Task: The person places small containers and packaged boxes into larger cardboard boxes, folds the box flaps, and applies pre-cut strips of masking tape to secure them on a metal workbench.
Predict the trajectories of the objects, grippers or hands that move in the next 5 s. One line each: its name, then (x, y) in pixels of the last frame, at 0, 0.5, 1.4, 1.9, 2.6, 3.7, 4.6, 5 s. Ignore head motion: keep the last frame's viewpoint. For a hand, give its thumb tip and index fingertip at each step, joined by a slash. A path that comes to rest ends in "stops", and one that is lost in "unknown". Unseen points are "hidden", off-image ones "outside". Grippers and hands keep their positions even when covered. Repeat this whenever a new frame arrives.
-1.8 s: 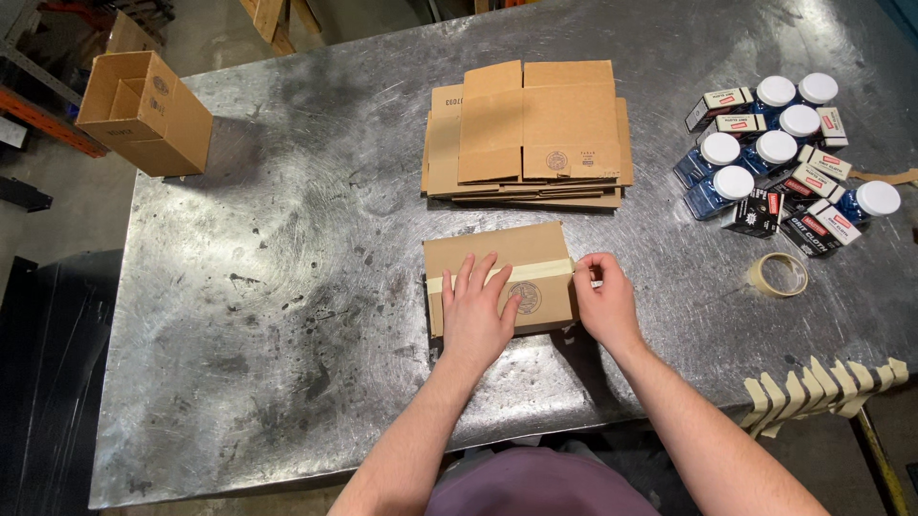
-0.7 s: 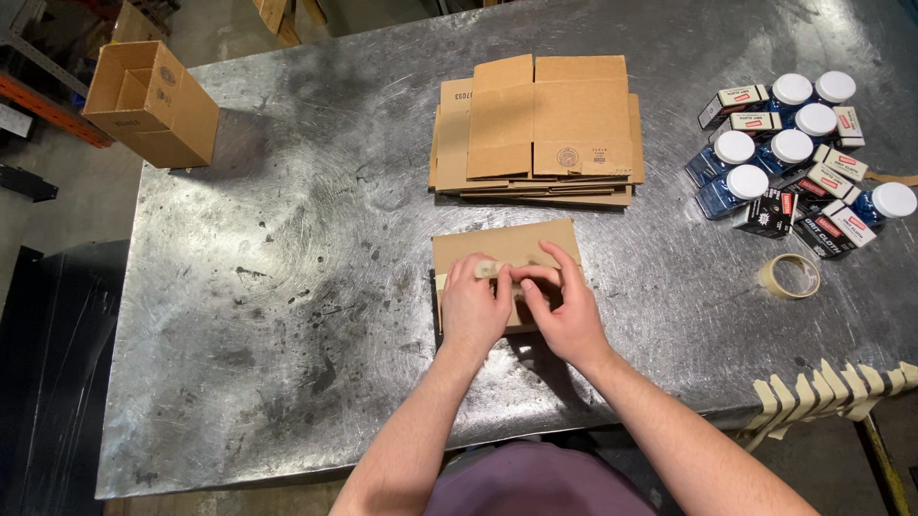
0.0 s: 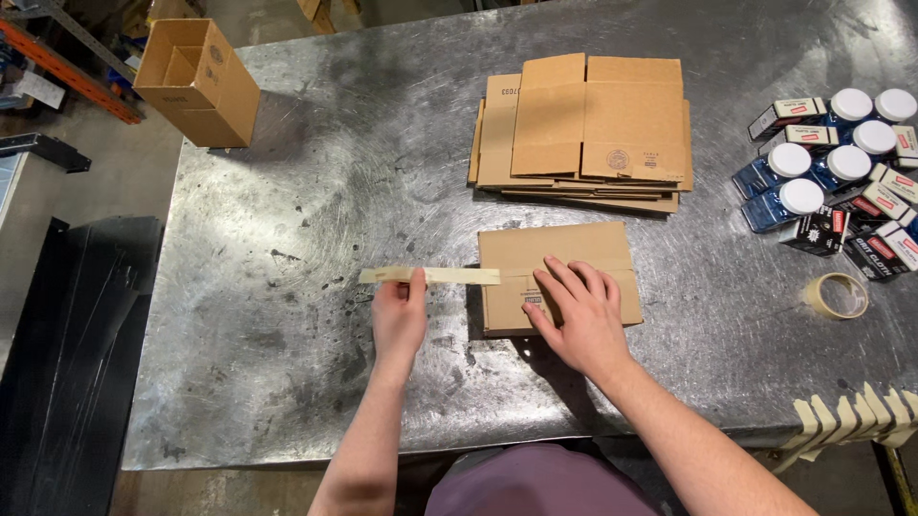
long masking tape strip: (430, 275) (394, 297) (432, 403) (640, 400) (771, 442) (766, 445) (771, 425) (771, 425)
left hand: (424, 277)/(425, 288) (380, 296)/(382, 300) (449, 424)/(449, 406) (615, 388)/(621, 378) (742, 397)/(735, 388) (773, 409)/(757, 398) (633, 394)/(625, 417) (430, 329)/(442, 340)
right hand: (528, 307)/(535, 275) (527, 302)/(534, 273) (477, 385)/(450, 370) (639, 411)/(626, 412) (752, 476)/(751, 462) (720, 478)/(718, 481) (670, 433)/(660, 454) (682, 306)/(668, 306)

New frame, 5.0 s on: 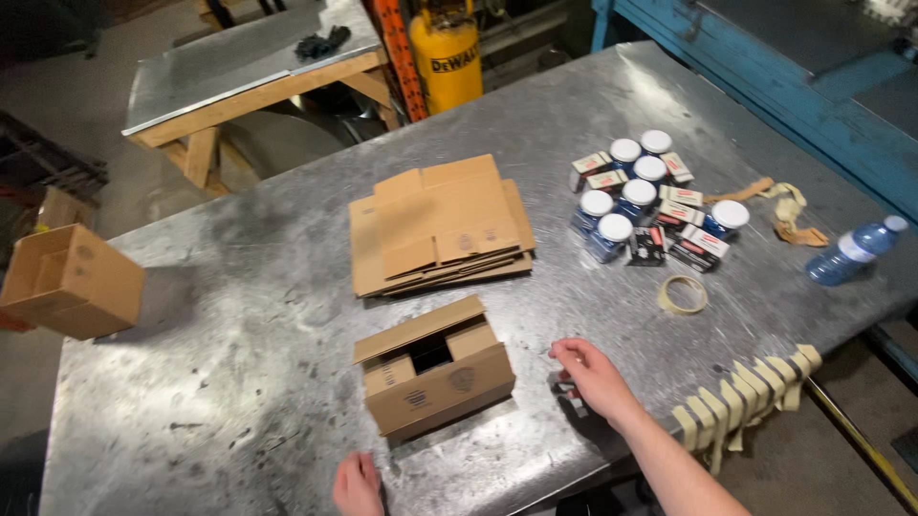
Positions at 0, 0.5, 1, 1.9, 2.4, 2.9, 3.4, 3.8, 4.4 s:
larger tan cardboard box: (435, 370) (423, 388) (386, 371) (411, 343) (459, 350) (442, 401) (438, 374) (431, 219) (419, 212)
left hand: (359, 451)/(375, 457) (365, 427)/(363, 403) (356, 426)/(315, 381) (354, 402)/(328, 381) (331, 415)/(351, 396) (357, 437)/(357, 420) (337, 420)/(339, 407) (294, 470)/(307, 456) (300, 478)/(306, 468)
right hand: (556, 350)/(549, 353) (480, 386)/(486, 377) (398, 408)/(466, 381) (507, 341)/(493, 330) (551, 343)/(522, 330) (608, 362)/(543, 377) (537, 372)/(538, 353) (497, 223)/(500, 217) (470, 199)/(495, 177)

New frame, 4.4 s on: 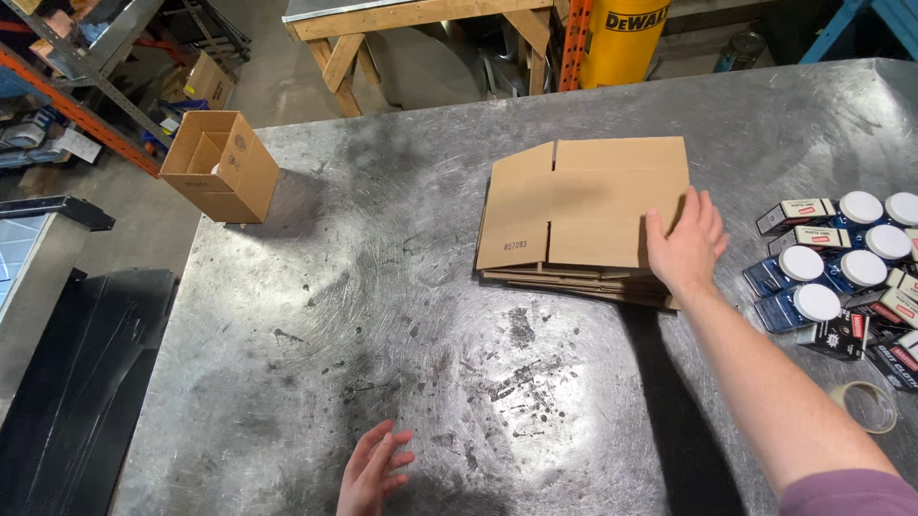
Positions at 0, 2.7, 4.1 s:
smaller brown cardboard box: (221, 166) (255, 229) (560, 428)
blue jar with white lid: (217, 169) (278, 227) (550, 376)
right hand: (656, 212)/(693, 192) (316, 229)/(294, 223) (608, 507)/(601, 489)

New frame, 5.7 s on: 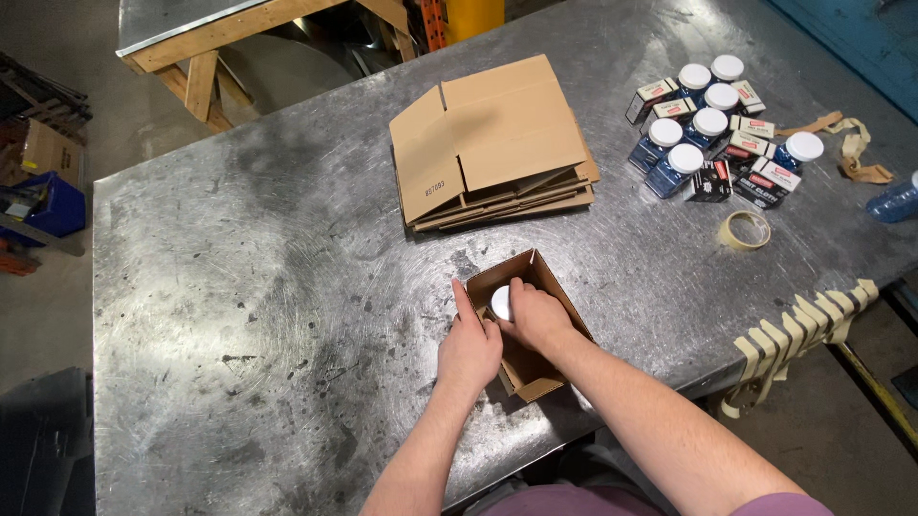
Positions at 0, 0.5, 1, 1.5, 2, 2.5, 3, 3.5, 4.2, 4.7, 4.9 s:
smaller brown cardboard box: (528, 325) (513, 298) (518, 296) (519, 298) (518, 298) (516, 300) (514, 297) (513, 300) (513, 298) (488, 245) (486, 243)
blue jar with white lid: (503, 304) (490, 286) (494, 282) (498, 271) (568, 197) (666, 210) (716, 201) (720, 201) stops
left hand: (491, 327)/(457, 280) (479, 296)/(442, 255) (492, 305)/(447, 258) (494, 299)/(449, 257) (499, 303)/(454, 255) (496, 305)/(454, 257) (497, 302)/(456, 254) (484, 306)/(449, 257) (480, 304)/(444, 259) (471, 323)/(458, 292) (455, 335)/(460, 319)
right hand: (502, 322)/(518, 298) (488, 307)/(502, 277) (499, 303)/(502, 274) (495, 290)/(502, 249) (565, 220)/(568, 162) (652, 224)/(672, 183) (695, 214)/(724, 186) (704, 212)/(731, 191) (528, 277)/(542, 267) (551, 275)/(523, 239) (553, 292)/(515, 267)

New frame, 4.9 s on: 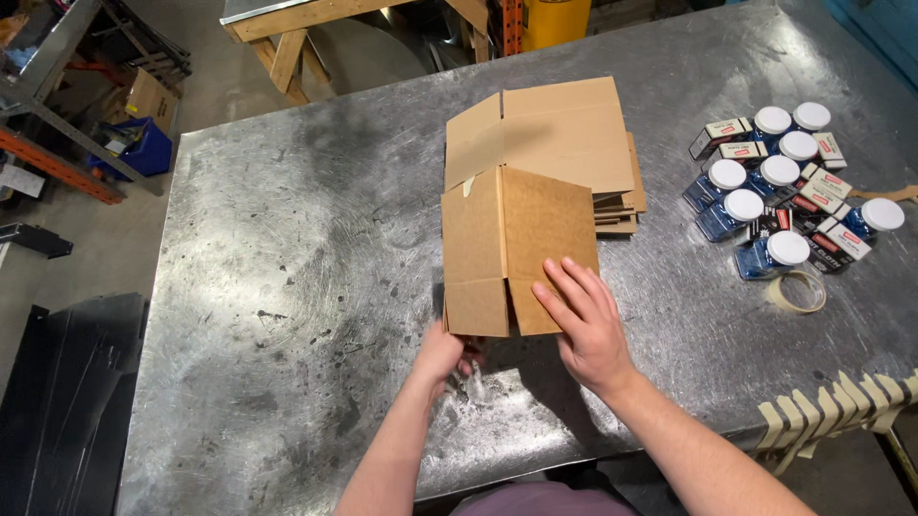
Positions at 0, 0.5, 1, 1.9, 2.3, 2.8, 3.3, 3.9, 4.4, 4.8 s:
smaller brown cardboard box: (516, 251) (512, 301) (518, 321) (512, 304) stops
pointed masking tape strip: (469, 185) (498, 224) (524, 292) (524, 295) (528, 293) (517, 291) (511, 292) (491, 288) (402, 318) (384, 339)
left hand: (471, 334)/(478, 319) (421, 327)/(471, 313) (428, 313)/(460, 314) (467, 281)/(464, 271) (560, 301)/(536, 278) (558, 298)/(535, 279) (572, 292)/(555, 284) (479, 287)/(480, 287) (348, 330)/(350, 329) (387, 334)/(396, 339)
right hand: (572, 311)/(537, 280) (552, 370)/(530, 362) (625, 311)/(593, 288) (565, 295)/(568, 277) (560, 281)/(565, 273) (568, 250)/(571, 247) (605, 246)/(596, 256) (549, 306)/(551, 276) (536, 309)/(550, 273) (526, 314)/(531, 288)

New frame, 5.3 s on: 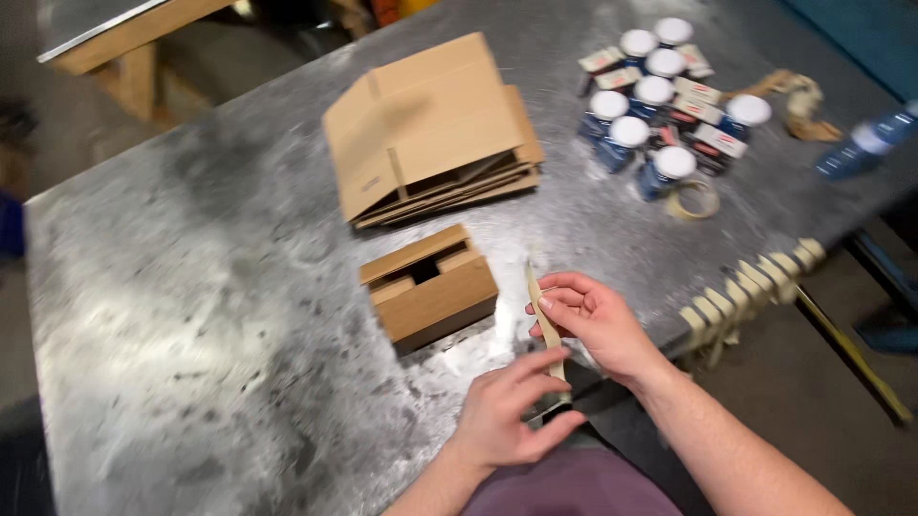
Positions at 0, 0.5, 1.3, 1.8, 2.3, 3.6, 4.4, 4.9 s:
smaller brown cardboard box: (427, 287) (427, 287) (427, 287) (427, 287) (427, 287) (442, 274) (477, 346) (413, 266)
pointed masking tape strip: (548, 330) (711, 343) (748, 343) (703, 319) stops
left hand: (566, 397)/(556, 383) (619, 342)/(616, 335) (657, 331)/(645, 322) (613, 328)/(597, 330) (349, 307)/(331, 310) (365, 321)/(360, 305) (399, 371)/(355, 319) (358, 309)/(336, 297)
right hand: (543, 307)/(536, 292) (651, 379)/(647, 365) (674, 378)/(675, 374) (629, 415)/(647, 426) (492, 267)/(499, 261) (509, 227)/(517, 239) (531, 282)/(537, 292) (502, 266)/(496, 249)

